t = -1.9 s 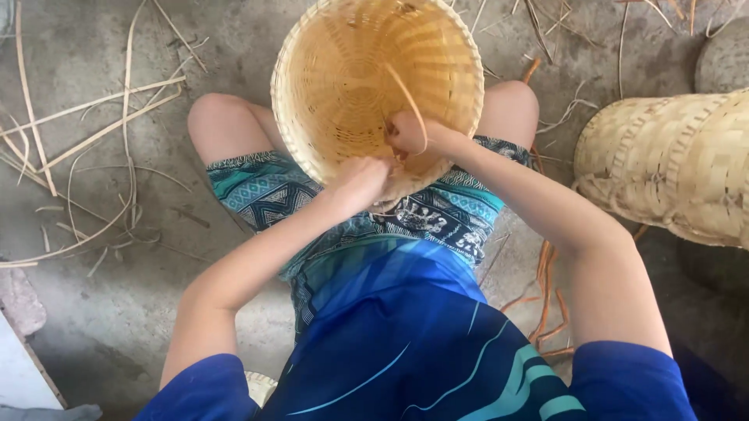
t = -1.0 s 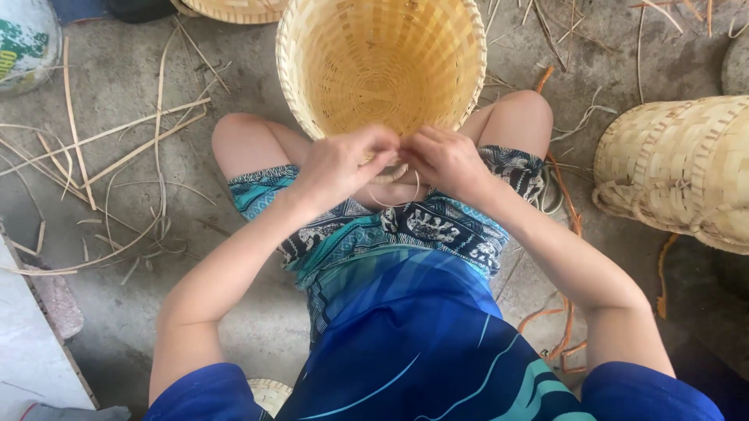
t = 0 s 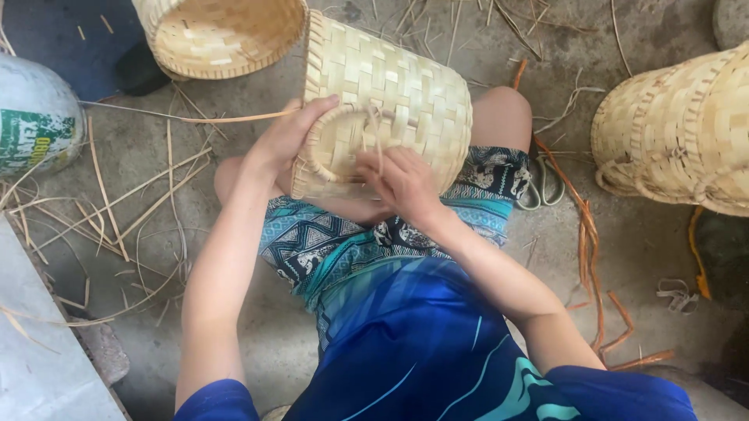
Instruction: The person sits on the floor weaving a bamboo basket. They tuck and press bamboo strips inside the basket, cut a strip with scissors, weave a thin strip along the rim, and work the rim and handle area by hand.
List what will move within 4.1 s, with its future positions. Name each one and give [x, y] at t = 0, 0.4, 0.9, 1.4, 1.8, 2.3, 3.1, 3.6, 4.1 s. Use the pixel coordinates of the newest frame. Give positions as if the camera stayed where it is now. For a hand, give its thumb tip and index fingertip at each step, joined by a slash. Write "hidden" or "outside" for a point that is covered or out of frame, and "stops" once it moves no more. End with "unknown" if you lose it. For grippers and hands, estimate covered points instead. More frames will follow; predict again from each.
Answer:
woven bamboo basket with handles: [380, 117] [387, 111] [380, 116] [378, 109] [338, 100] [368, 102] [317, 81] [337, 84] [307, 86]
thin bamboo binding strip: [252, 117] [234, 112] [383, 165] [389, 170] [393, 229] [400, 230] [366, 175] [370, 174] [367, 191]
left hand: [334, 103]/[352, 115] [340, 112]/[361, 120] [344, 118]/[361, 129] [345, 121]/[359, 128] [398, 191]/[390, 160] [398, 184]/[393, 159] [349, 121]/[345, 138] [340, 120]/[350, 130] [359, 141]/[352, 143]
right hand: [366, 179]/[366, 159] [370, 191]/[365, 172] [379, 141]/[389, 127] [386, 145]/[394, 137] [389, 139]/[391, 137] [397, 148]/[400, 149] [397, 114]/[402, 113] [371, 149]/[373, 151] [403, 153]/[400, 147]

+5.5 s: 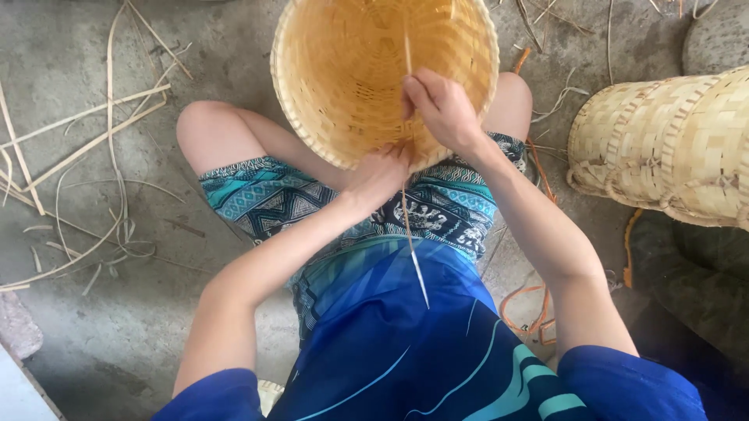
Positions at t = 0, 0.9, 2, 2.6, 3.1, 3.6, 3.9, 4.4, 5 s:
woven bamboo basket with handles: [384, 76] [439, 127] [410, 101] [406, 112] [406, 109] stops
thin bamboo binding strip: [406, 205] [402, 69] [459, 185] [479, 187] [488, 221] [484, 240] [476, 242] [453, 221] [499, 225]
large scissors with grey-green handles: [522, 178] [522, 178] [522, 178] [522, 178] [522, 178] [522, 178] [522, 178] [522, 178] [519, 160]
left hand: [404, 166]/[405, 142] [466, 169]/[449, 141] [466, 194]/[456, 162] [475, 189]/[457, 141] [472, 189]/[455, 136] [475, 182]/[452, 131] [471, 183]/[451, 133] [475, 182]/[450, 131] [433, 139]/[435, 136]
right hand: [409, 82]/[406, 95] [432, 95]/[436, 119] [413, 111]/[424, 122] [407, 123]/[422, 129] [478, 217]/[495, 228] [486, 211]/[500, 203] [484, 246]/[497, 259] [493, 254]/[488, 263] [508, 171]/[527, 167]

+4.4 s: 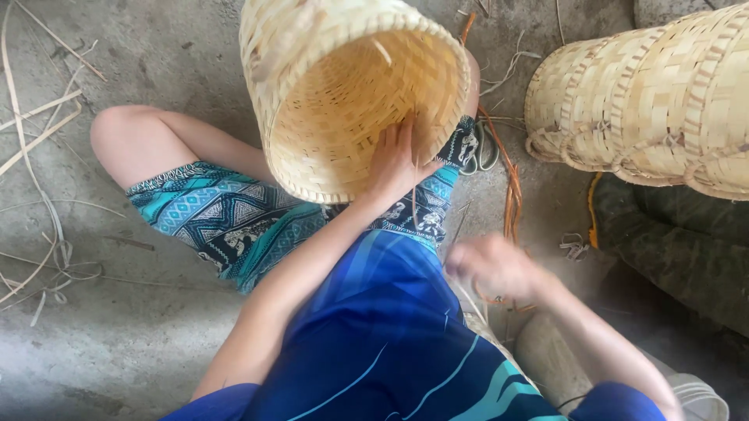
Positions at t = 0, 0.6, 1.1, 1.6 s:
thin bamboo binding strip: [417, 210] [465, 208] [444, 215] [431, 242]
large scissors with grey-green handles: [480, 147] [483, 136] [513, 210] [448, 219]
left hand: [438, 166]/[408, 113] [391, 123]/[394, 118] [390, 133]/[393, 126] [396, 147]/[386, 126]
right hand: [459, 243]/[455, 251] [473, 147]/[492, 141] [495, 232]/[497, 228] [446, 240]/[436, 257]

